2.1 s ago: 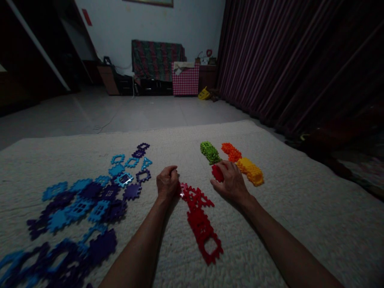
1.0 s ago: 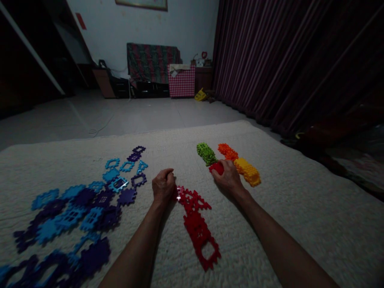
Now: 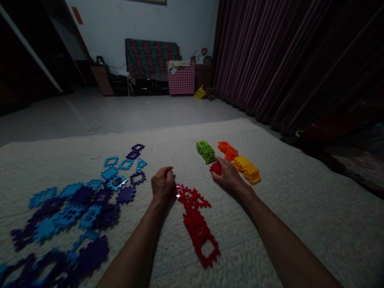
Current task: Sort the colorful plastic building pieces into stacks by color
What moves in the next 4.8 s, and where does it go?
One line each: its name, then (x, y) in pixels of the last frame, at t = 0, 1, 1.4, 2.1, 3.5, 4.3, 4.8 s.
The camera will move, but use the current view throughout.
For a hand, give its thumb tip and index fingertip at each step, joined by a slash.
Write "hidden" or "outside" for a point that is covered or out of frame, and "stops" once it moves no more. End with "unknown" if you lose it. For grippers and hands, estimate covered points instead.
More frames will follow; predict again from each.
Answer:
red solid square tile: (193, 219) (193, 219) (193, 219) (193, 219) (193, 219) (198, 188) (197, 185)
left hand: (169, 172)/(173, 169) (169, 172)/(173, 169) (166, 168)/(167, 163) (164, 163)/(167, 163) (169, 164)/(169, 164) stops
right hand: (213, 171)/(215, 158) (214, 169)/(216, 157) (200, 189)/(196, 185) (186, 191)/(179, 182) (191, 203)/(196, 200) (197, 185)/(197, 178) (202, 192)/(196, 186)

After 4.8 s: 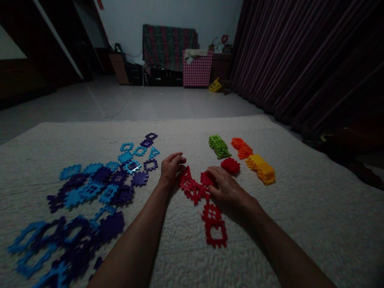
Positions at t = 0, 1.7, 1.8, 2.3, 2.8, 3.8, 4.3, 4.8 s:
red solid square tile: (207, 178) (228, 163) (228, 162) (229, 161) (229, 161) (231, 164) stops
red window square tile: (191, 189) (191, 189) (191, 189) (191, 189) (191, 189) (191, 189) (191, 193) (203, 184)
right hand: (212, 185)/(206, 179) (227, 168)/(228, 152) (227, 168)/(228, 153) (225, 164)/(231, 156) (225, 165)/(231, 156) (207, 185)/(203, 182) (199, 202)/(191, 181) (205, 189)/(200, 176)

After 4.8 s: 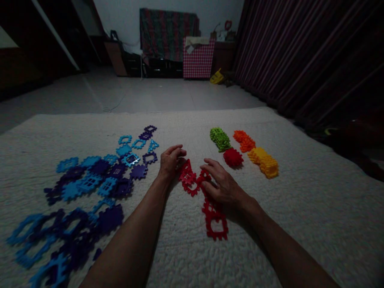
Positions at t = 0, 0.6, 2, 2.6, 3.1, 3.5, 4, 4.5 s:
red window square tile: (204, 177) (199, 179) (199, 170) (203, 171) (203, 171) (206, 171) (211, 169) (205, 175)
left hand: (182, 149)/(182, 147) (183, 149)/(182, 147) (185, 152)/(185, 148) (186, 151)/(185, 148) stops
right hand: (205, 182)/(200, 169) (193, 184)/(192, 177) (204, 173)/(202, 165) (211, 173)/(203, 164) (197, 174)/(202, 164) (202, 176)/(203, 162) (208, 171)/(210, 161) (203, 178)/(203, 172)

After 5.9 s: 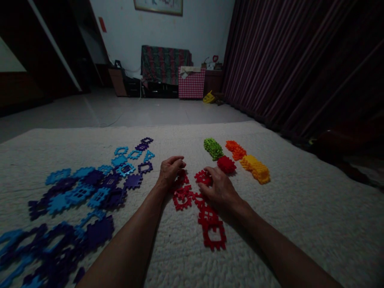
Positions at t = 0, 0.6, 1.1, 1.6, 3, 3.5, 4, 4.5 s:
red window square tile: (204, 178) (226, 162) stops
right hand: (202, 182)/(202, 171) (225, 163)/(229, 155) (219, 169)/(231, 153) (220, 167)/(232, 153) (227, 171)/(231, 155) stops

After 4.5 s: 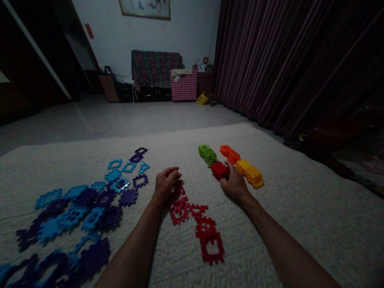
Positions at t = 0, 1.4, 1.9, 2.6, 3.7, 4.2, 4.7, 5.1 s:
red triangle tile: (179, 187) (179, 187) (179, 187) (179, 187) (177, 193) (186, 184) (185, 184) (188, 185)
left hand: (179, 171)/(179, 169) (180, 171)/(179, 170) (178, 171)/(178, 169) (178, 172)/(178, 169) (163, 169)/(162, 165) stops
right hand: (223, 178)/(225, 162) (214, 173)/(226, 160) (211, 169)/(218, 155) (212, 174)/(220, 158) (187, 195)/(173, 190) (191, 184)/(185, 182) (196, 201)/(186, 185) (180, 208)/(175, 204)

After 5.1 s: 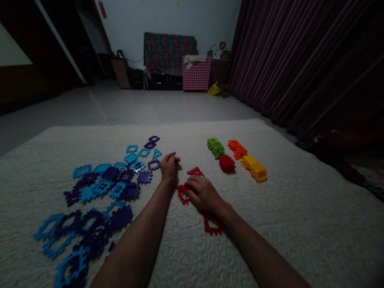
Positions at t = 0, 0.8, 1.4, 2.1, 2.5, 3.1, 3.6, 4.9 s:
red triangle tile: (184, 190) (191, 178) stops
red round-hole square tile: (185, 196) (185, 196) (185, 196) (188, 197) (192, 192) (207, 178) (208, 177) (229, 161)
right hand: (188, 191)/(184, 188) (202, 180)/(199, 181) (202, 195)/(203, 194) (194, 203)/(187, 199) (192, 201)/(184, 183) (210, 179)/(208, 173) (205, 179)/(209, 169) (228, 165)/(234, 154)

